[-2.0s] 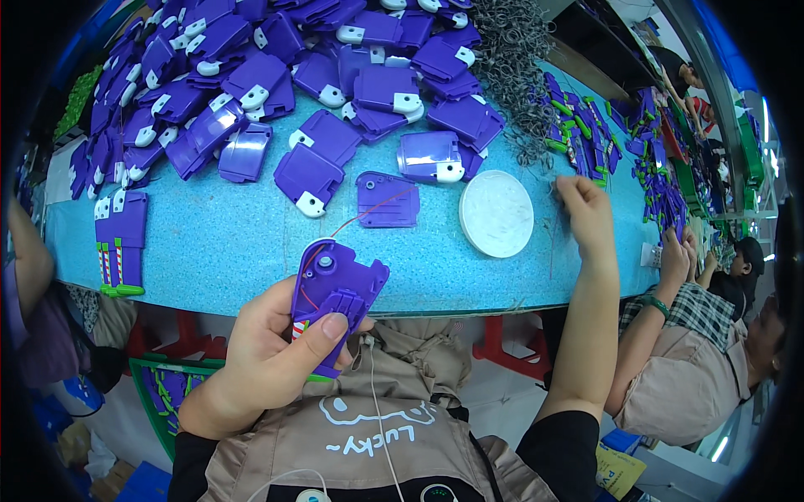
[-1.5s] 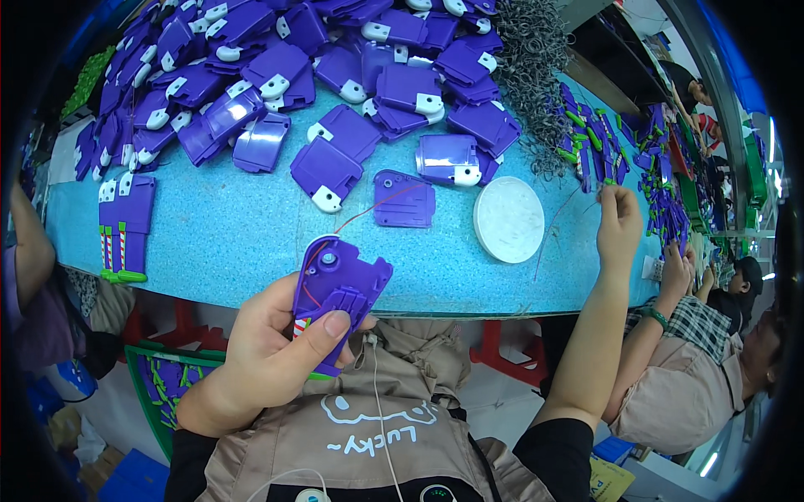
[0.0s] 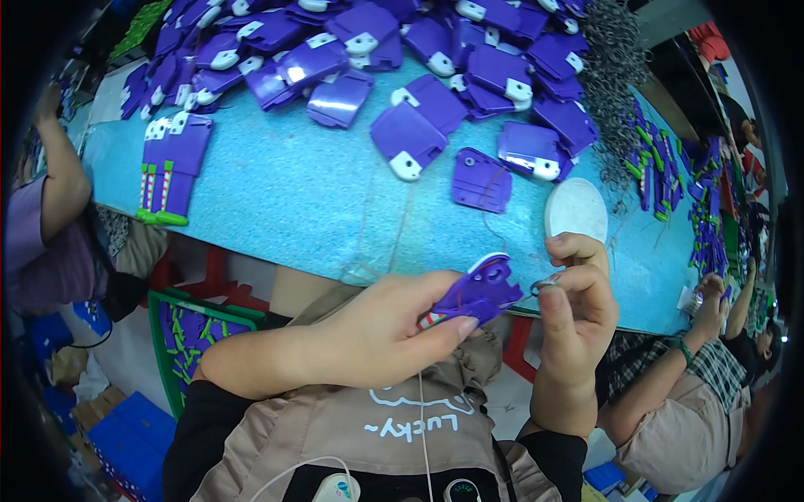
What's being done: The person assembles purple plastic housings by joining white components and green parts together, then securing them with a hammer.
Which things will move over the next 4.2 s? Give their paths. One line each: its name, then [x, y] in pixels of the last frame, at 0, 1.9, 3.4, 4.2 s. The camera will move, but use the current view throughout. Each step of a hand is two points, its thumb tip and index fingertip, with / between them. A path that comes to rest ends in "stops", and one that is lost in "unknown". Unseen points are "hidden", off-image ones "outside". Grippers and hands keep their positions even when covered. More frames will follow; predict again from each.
purple housing assembly with green foot and red wire: [477, 296] [454, 301] [191, 142] [175, 173]
purple housing cover: [481, 181] [471, 295] hidden hidden
purple housing with white corner: [408, 139] [408, 139] [407, 207] [415, 271]
left hand: [463, 327]/[468, 316] [444, 335]/[450, 288] [207, 130]/[185, 108] [415, 323]/[407, 214]
right hand: [534, 294]/[546, 287] [494, 297]/[514, 269] [393, 258]/[410, 195] [423, 315]/[432, 296]

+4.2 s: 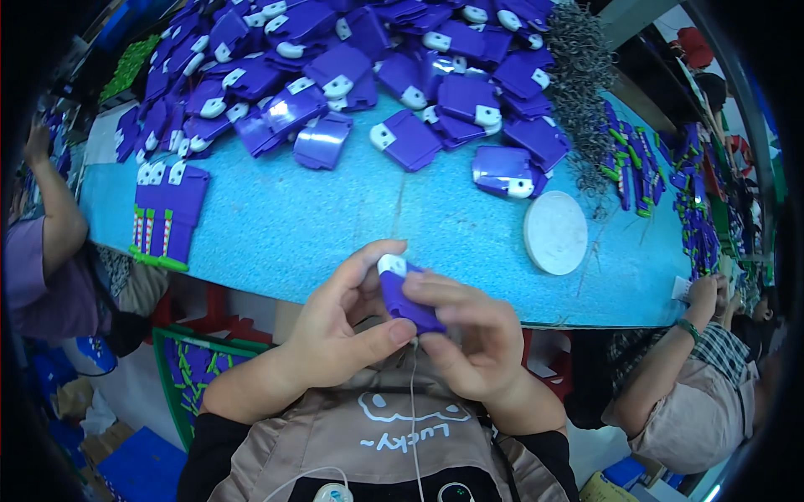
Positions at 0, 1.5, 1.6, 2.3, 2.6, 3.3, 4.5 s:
purple housing with white corner: [408, 296] [441, 322] [437, 343] [450, 336] [448, 338] [426, 325] [407, 273]
purple insert with green foot and red wire: hidden [404, 378] [393, 397] [425, 362] [427, 365] [398, 355] [380, 340]
left hand: [412, 343]/[400, 243] [441, 335]/[463, 314] [441, 363]/[462, 347] [450, 374]/[450, 353] [453, 376]/[451, 354] [427, 372]/[447, 352] [403, 311]/[410, 273]
right hand: [419, 335]/[426, 318] [501, 315]/[516, 284] [475, 328]/[481, 296] [484, 317]/[510, 316] [489, 319]/[511, 321] [521, 258]/[529, 247] [644, 217]/[640, 216]

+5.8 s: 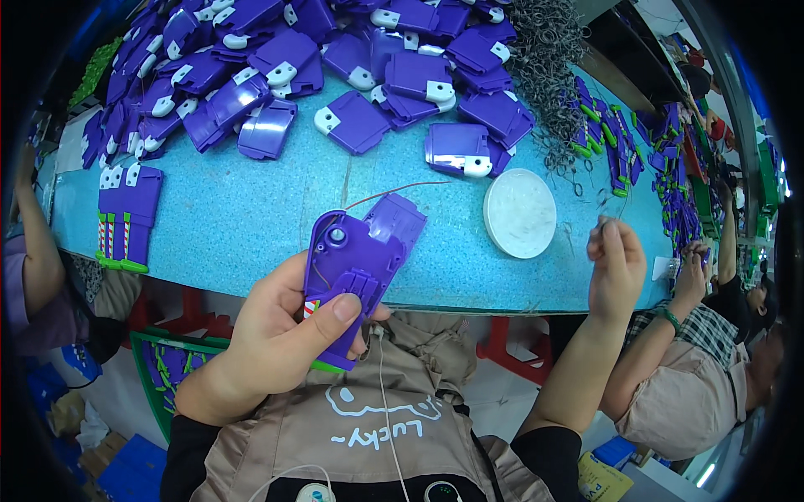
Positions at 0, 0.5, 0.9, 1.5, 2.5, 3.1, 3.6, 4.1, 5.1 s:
purple housing with white corner: [350, 269] [368, 238] [367, 221] [290, 188] [409, 310] [407, 324] [319, 265] [395, 296] [364, 334]
purple housing cover: [396, 223] [396, 223] [396, 223] [396, 223] [396, 223] [396, 223] [390, 247] [410, 287] hidden
purple insert with green foot and red wire: [333, 339] [358, 333] [353, 324] [309, 277] [379, 338] [378, 343] [308, 328] hidden hidden
small metal torsion spring: [603, 221] [452, 295] [450, 299] [526, 194] [438, 285] [370, 260] [315, 240] hidden hidden
left hand: [356, 302]/[367, 270] [362, 280]/[395, 241] [357, 245]/[399, 238] [289, 208]/[316, 189] [399, 342]/[405, 333] [403, 358]/[400, 345] [323, 293]/[335, 269] [370, 337]/[390, 289] [338, 371]/[351, 324]
right hand: [607, 228]/[599, 223] [456, 300]/[447, 278] [468, 296]/[452, 280] [513, 194]/[519, 184] [439, 297]/[452, 279] [416, 301]/[427, 270] [390, 315]/[386, 269] [415, 302]/[426, 265] [383, 342]/[406, 305]

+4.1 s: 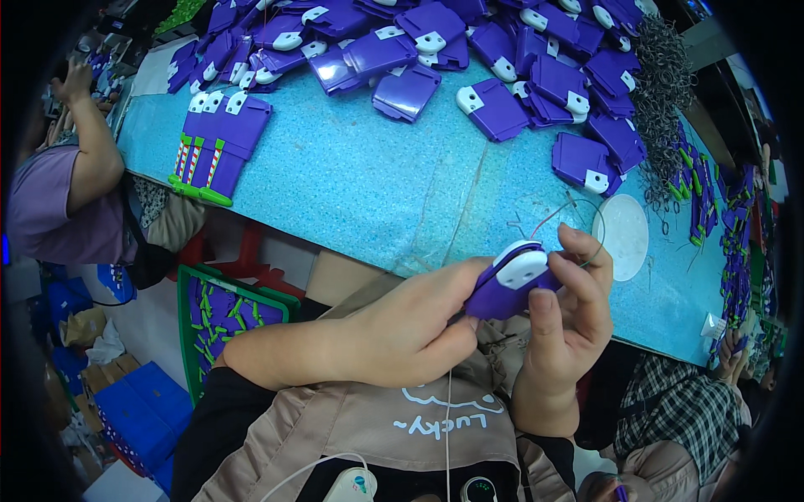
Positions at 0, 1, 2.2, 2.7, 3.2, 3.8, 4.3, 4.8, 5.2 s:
purple housing with white corner: [509, 286] [474, 318] [371, 190] [243, 129] stops
purple insert with green foot and red wire: hidden hidden [351, 262] [221, 173] stops
purple housing with white corner: [494, 109] [494, 109] [494, 109] [473, 249] [379, 211] [453, 269] [526, 202] [504, 398] [516, 321]
purple insert with green foot and red wire: hidden hidden hidden hidden hidden [718, 258] [564, 278] [423, 429] [472, 341]
left hand: [469, 323]/[500, 279] [449, 350]/[472, 304] [366, 147]/[379, 152] [329, 184]/[310, 101] [394, 220]/[382, 140] [438, 247]/[459, 272] [518, 264]/[538, 218] [484, 434]/[495, 429] [492, 363]/[493, 345]
right hand: [524, 296]/[546, 262] [483, 330]/[515, 297] [454, 282]/[511, 129] [473, 288]/[478, 238] [669, 210]/[678, 188] [717, 276]/[712, 271] [557, 318]/[575, 286] [490, 327]/[490, 285] [557, 314]/[591, 311]

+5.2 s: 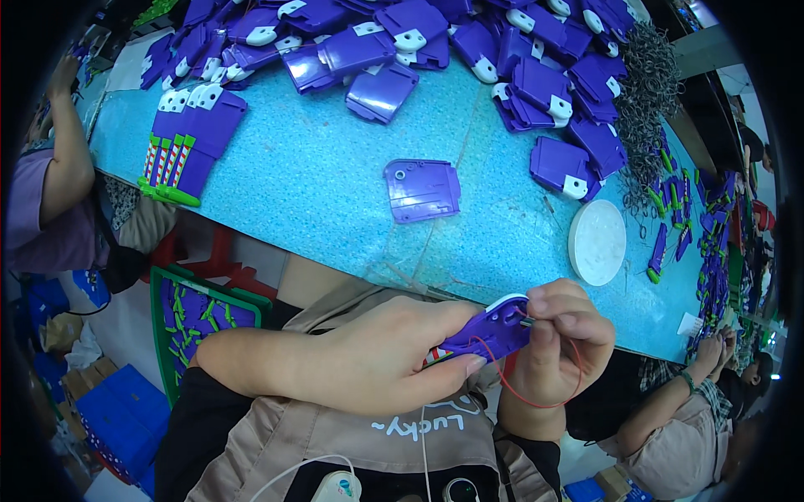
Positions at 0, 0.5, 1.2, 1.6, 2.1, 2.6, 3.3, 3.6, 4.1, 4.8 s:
purple housing with white corner: [495, 330] [492, 328] [490, 332] [491, 331] [491, 302] [494, 332] [444, 196] [472, 245] [502, 301] [489, 313]
purple insert with green foot and red wire: [450, 350] [449, 351] [456, 357] [455, 357] [436, 329] [443, 347] [419, 269] [426, 313] [455, 322] [452, 331]
small metal torsion spring: hidden hidden hidden hidden hidden hidden hidden [624, 240] [545, 297] [508, 274]
left hand: [470, 371]/[471, 353] [480, 371]/[476, 351] [476, 377]/[472, 354] [474, 379]/[484, 351] [468, 370]/[483, 350] [458, 367]/[467, 337] [427, 224]/[428, 189] [459, 277]/[468, 249] [481, 335]/[489, 319] [477, 347]/[479, 331]
right hand: [536, 324]/[570, 322] [516, 326]/[547, 340] [526, 319]/[553, 343] [523, 321]/[552, 318] [546, 301]/[582, 272] [476, 340]/[534, 276] [597, 238]/[599, 228] [631, 246]/[631, 253] [533, 309]/[551, 299] [505, 293]/[526, 271]

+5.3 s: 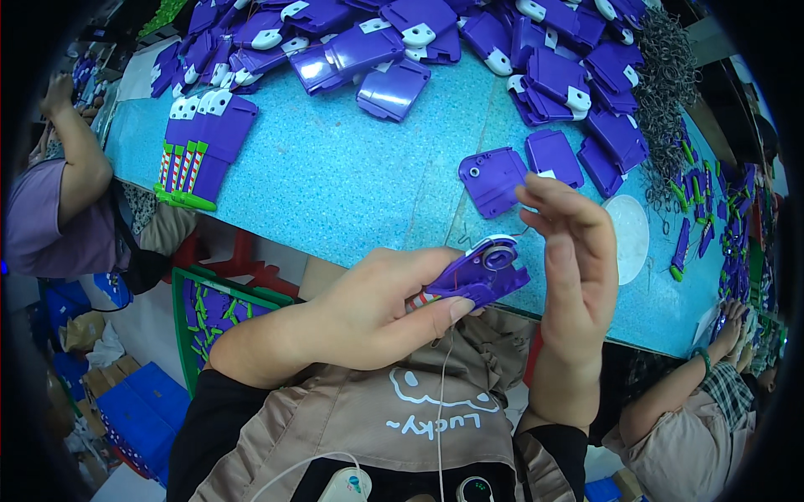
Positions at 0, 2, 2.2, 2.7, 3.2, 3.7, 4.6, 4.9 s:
purple housing with white corner: [484, 274] [478, 331] [475, 297] [499, 336] [482, 268] [245, 151] stops
purple insert with green foot and red wire: [435, 296] hidden [470, 351] [460, 402] [458, 361] [223, 192] stops
purple housing with white corner: [554, 157] [554, 157] [554, 157] [554, 157] [554, 157] [550, 272] [461, 280] [525, 314]
purple insert with green foot and red wire: [681, 248] [681, 248] [681, 248] [681, 248] [681, 248] [681, 248] [666, 295] [675, 333]
left hand: [462, 317]/[470, 300] [477, 359]/[495, 311] [461, 311]/[489, 289] [478, 299]/[513, 310] [419, 237]/[463, 238] [325, 158]/[301, 82] [439, 263]/[459, 255] [502, 301]/[507, 324]
right hand: [562, 245]/[553, 187] [461, 344]/[487, 313] [452, 368]/[519, 284] [443, 417]/[507, 287] [450, 449]/[565, 247] [527, 281]/[541, 232] [663, 300]/[674, 299] [677, 325]/[682, 318]

